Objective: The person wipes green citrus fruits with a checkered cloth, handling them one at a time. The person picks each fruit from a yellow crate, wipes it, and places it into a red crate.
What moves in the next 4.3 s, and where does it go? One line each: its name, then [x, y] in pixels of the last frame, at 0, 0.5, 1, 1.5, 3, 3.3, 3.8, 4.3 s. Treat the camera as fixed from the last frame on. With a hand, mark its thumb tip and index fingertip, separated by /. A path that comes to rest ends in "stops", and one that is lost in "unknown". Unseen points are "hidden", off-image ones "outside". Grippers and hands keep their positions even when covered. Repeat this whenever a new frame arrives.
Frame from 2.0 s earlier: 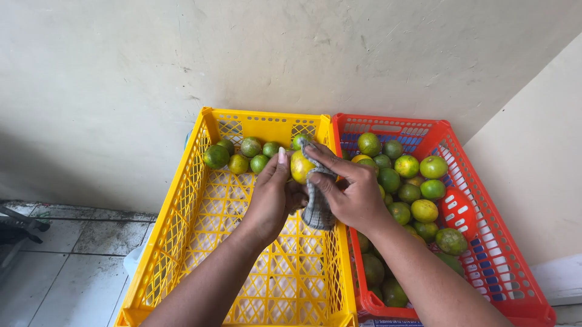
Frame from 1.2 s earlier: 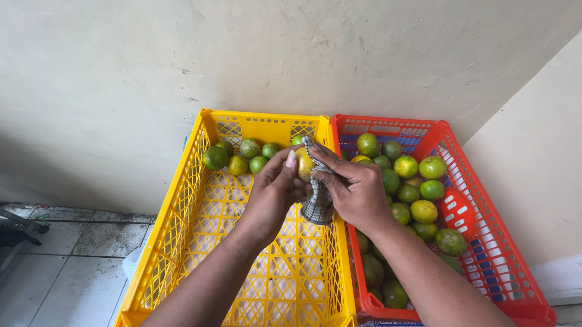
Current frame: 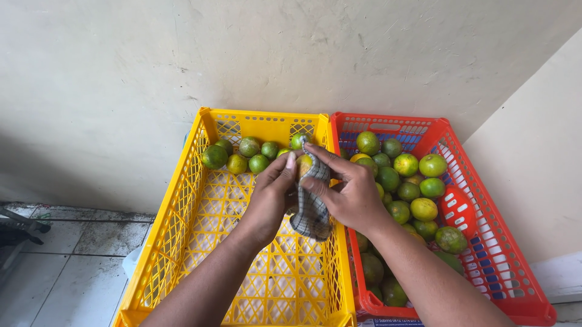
yellow-orange citrus fruit: [306, 166] [304, 166] [304, 167] [307, 165] [303, 163] [300, 172] [294, 174] [302, 172]
left hand: [294, 155]/[312, 149] [298, 164]/[308, 148] [296, 163]/[306, 146] [303, 168]/[311, 147] [300, 161]/[299, 152] [288, 156]/[294, 152] [277, 153]/[291, 157] [292, 157]/[297, 152]
right hand: [313, 168]/[308, 146] [312, 171]/[306, 149] [309, 171]/[304, 149] [313, 168]/[307, 147] [301, 181]/[304, 142] [302, 181]/[293, 155] [297, 196]/[290, 151] [306, 182]/[298, 146]

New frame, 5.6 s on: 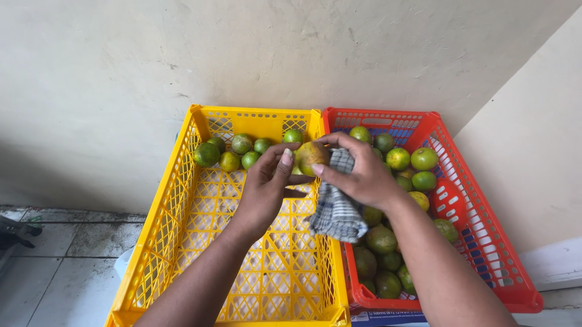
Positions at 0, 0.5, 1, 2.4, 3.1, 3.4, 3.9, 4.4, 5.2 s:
checkered cloth: [337, 202] [409, 175] [332, 165] [331, 179] [327, 195] [314, 203] [316, 197] [315, 191] [310, 197]
yellow-orange citrus fruit: [312, 158] [403, 189] stops
green citrus fruit: hidden [273, 175] [276, 182] [316, 171] [309, 164] [297, 183] [306, 172] [302, 160] [302, 169]
left hand: [290, 153]/[301, 148] [287, 186]/[273, 166] [279, 193]/[275, 183] [327, 187]/[313, 151] [314, 175]/[306, 143] [288, 161]/[307, 186] [293, 160]/[304, 153] [306, 166]/[302, 156] [286, 159]/[301, 171]
right hand: [312, 171]/[314, 143] [409, 157]/[410, 122] [340, 167]/[332, 145] [341, 149]/[323, 179] [327, 174]/[323, 147] [301, 201]/[296, 162] [319, 166]/[309, 148] [315, 173]/[312, 151] [315, 174]/[317, 153]

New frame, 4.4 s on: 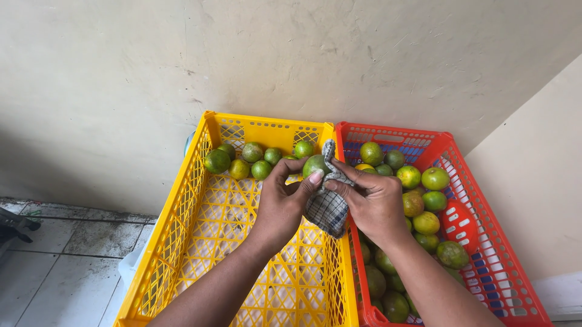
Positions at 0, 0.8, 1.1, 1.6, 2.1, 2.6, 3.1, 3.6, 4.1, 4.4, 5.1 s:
checkered cloth: [327, 200] [322, 206] [331, 197] [325, 201] [323, 199] [318, 203] [307, 200] [322, 204] [319, 204] [328, 212] [318, 201]
left hand: [320, 175]/[315, 165] [300, 167]/[313, 180] [310, 169]/[313, 163] [306, 164]/[316, 167] [312, 170]/[318, 166] [288, 156]/[310, 148] [296, 162]/[307, 147] [314, 170]/[307, 147] [306, 167]/[307, 155] [324, 184]/[320, 158] [297, 167]/[305, 156]
right hand: [329, 182]/[327, 161] [328, 183]/[331, 163] [329, 189]/[329, 163] [331, 190]/[326, 167] [327, 191]/[323, 163] [319, 200]/[315, 155] [336, 186]/[323, 153] [330, 189]/[328, 156] [325, 190]/[320, 161] [324, 187]/[317, 161] [317, 189]/[307, 163]

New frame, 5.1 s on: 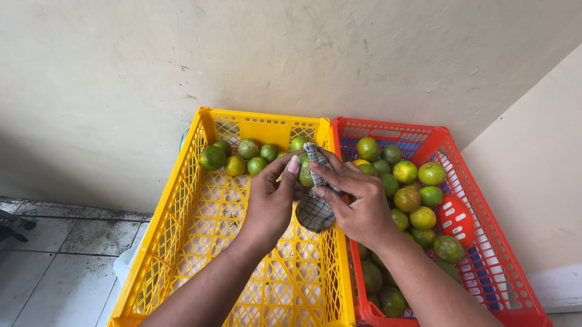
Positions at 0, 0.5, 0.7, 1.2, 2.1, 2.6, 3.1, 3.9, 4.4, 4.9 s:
checkered cloth: [316, 198] [320, 201] [321, 195] [325, 202] [325, 201] [320, 205] [318, 204] [319, 204] [323, 207] [324, 202]
green citrus fruit: [307, 170] [310, 171] [311, 170] [314, 172] [318, 173] [316, 172] [314, 171] [315, 172] [320, 176] [319, 170]
left hand: [294, 164]/[302, 153] [290, 162]/[302, 153] [314, 170]/[313, 158] [310, 170]/[321, 164] [309, 169]/[314, 158] [309, 168]/[316, 151] [312, 173]/[314, 149] [316, 176]/[315, 153] [323, 185]/[324, 163] [326, 187]/[317, 158]
right hand: [314, 186]/[304, 159] [323, 186]/[314, 162] [313, 190]/[315, 153] [320, 183]/[322, 151] [339, 172]/[330, 153] [320, 188]/[320, 153] [322, 181]/[321, 142] [317, 187]/[321, 143] [312, 191]/[301, 157] [338, 178]/[325, 138]

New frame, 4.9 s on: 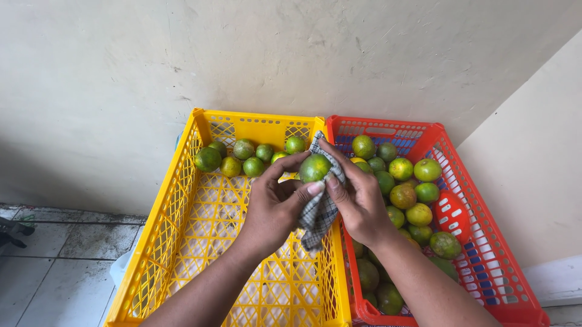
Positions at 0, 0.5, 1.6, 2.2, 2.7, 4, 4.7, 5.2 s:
green citrus fruit: [315, 170] [323, 181] [322, 179] [316, 177] [321, 182] [306, 170] [308, 171] [308, 174]
left hand: [321, 187]/[312, 158] [328, 196]/[323, 162] [324, 195]/[322, 170] [319, 188]/[315, 165] [325, 190]/[328, 169] [300, 162]/[309, 149] [306, 169]/[314, 160] [298, 161]/[317, 149]
right hand: [332, 177]/[319, 138] [343, 170]/[326, 137] [340, 168]/[322, 141] [338, 167]/[318, 141] [338, 171]/[322, 149] [313, 187]/[312, 146] [314, 185]/[310, 155] [323, 177]/[312, 153]

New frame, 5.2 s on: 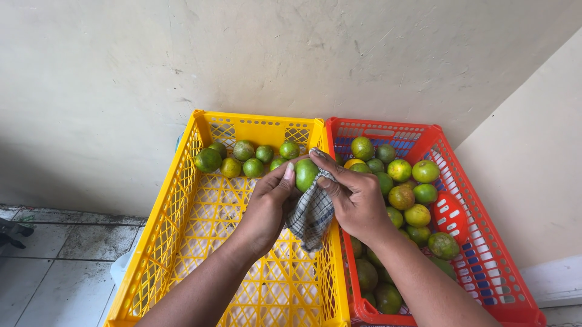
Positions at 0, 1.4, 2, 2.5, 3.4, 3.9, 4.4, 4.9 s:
green citrus fruit: [306, 174] [315, 171] [317, 168] [316, 173] [306, 178] [305, 174] [303, 172] [301, 170]
left hand: [297, 162]/[315, 150] [308, 174]/[307, 149] [312, 182]/[316, 156] [311, 181]/[318, 155] [291, 166]/[304, 168] [307, 164]/[316, 160] [300, 166]/[300, 163] [301, 169]/[299, 161]
right hand: [321, 178]/[311, 154] [318, 179]/[316, 142] [324, 185]/[328, 145] [324, 178]/[321, 140] [304, 198]/[309, 147] [303, 199]/[311, 147] [319, 184]/[323, 151] [315, 181]/[309, 155]

